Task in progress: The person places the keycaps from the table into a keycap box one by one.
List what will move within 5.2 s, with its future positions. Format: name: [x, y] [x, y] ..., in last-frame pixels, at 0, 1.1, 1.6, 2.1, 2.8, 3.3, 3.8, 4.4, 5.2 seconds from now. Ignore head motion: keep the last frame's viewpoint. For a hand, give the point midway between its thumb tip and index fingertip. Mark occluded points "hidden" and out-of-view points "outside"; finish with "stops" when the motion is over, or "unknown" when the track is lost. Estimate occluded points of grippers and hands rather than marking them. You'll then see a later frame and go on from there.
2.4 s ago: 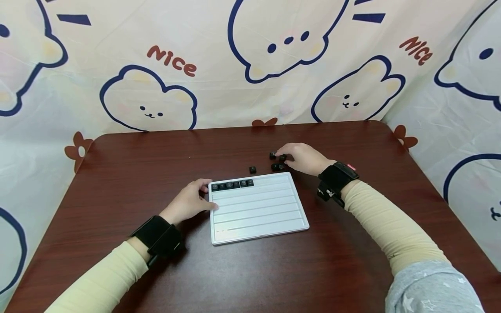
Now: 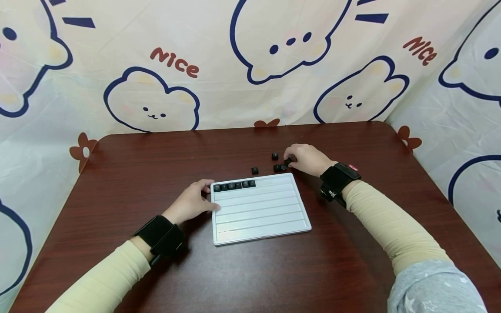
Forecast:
black keycap: [287, 162] [280, 164] [274, 170] [265, 179] [260, 181] stops
right hand: [296, 163] [288, 166] [281, 174] [272, 183] [266, 184] [266, 184] [266, 183] [267, 174] [261, 172]

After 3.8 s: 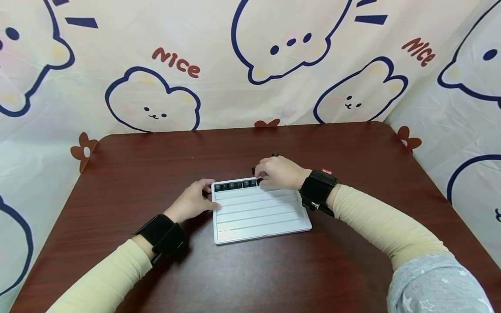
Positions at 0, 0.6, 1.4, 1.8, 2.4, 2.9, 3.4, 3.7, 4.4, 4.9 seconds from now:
black keycap: [254, 170] [254, 170] [254, 170] [255, 169] [261, 168] [271, 167] [276, 170] [278, 170] [275, 179] [270, 179]
right hand: [266, 183] [268, 174] [261, 172] [263, 172] [268, 170] [278, 170] [283, 174] [285, 173] [282, 182] [277, 183]

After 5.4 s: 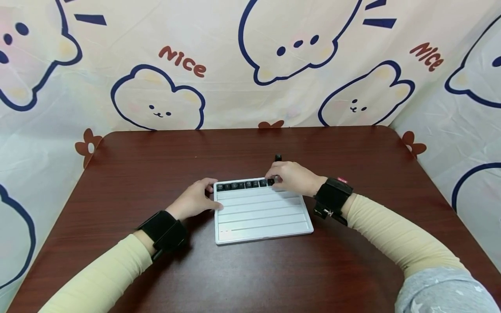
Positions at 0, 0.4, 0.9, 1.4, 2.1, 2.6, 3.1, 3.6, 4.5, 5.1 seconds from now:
right hand: [277, 185] [277, 185] [277, 185] [277, 186] [276, 185] [276, 186] [277, 184] [277, 185] [285, 182] [300, 166]

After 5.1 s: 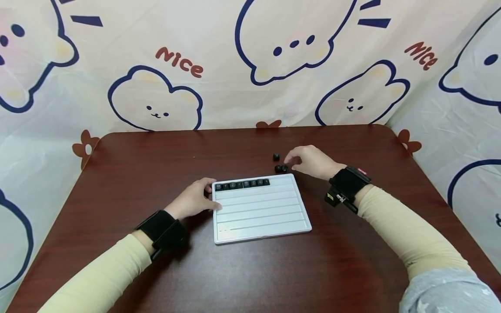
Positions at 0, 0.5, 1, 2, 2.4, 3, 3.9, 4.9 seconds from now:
black keycap: [284, 169] [284, 167] [285, 167] [287, 167] [291, 166] [292, 167] [285, 175] [276, 179]
right hand: [297, 165] [290, 169] [292, 170] [294, 169] [297, 168] [298, 168] [292, 177] [283, 183]

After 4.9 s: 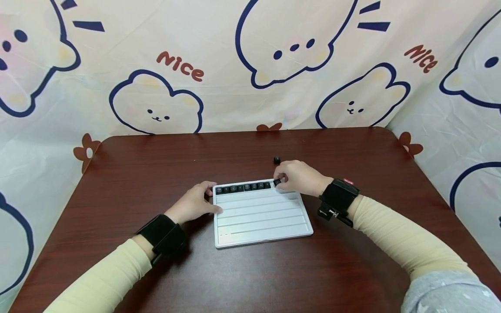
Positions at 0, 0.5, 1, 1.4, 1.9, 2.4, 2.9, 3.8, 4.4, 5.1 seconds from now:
right hand: [284, 185] [283, 188] [282, 188] [282, 187] [283, 186] [283, 186] [283, 186] [286, 180] [285, 159] [282, 162]

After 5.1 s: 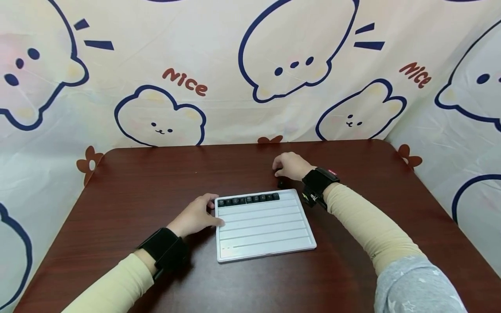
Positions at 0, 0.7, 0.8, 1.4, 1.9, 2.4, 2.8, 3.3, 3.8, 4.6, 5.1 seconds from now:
black keycap: [277, 172] [277, 172] [278, 173] [278, 172] [279, 172] [280, 173] [281, 177] [283, 183] [284, 188] [284, 192] [283, 194]
right hand: [283, 173] [282, 169] [283, 170] [284, 174] [287, 175] [287, 176] [288, 179] [290, 185] [290, 190] [290, 195] [290, 197]

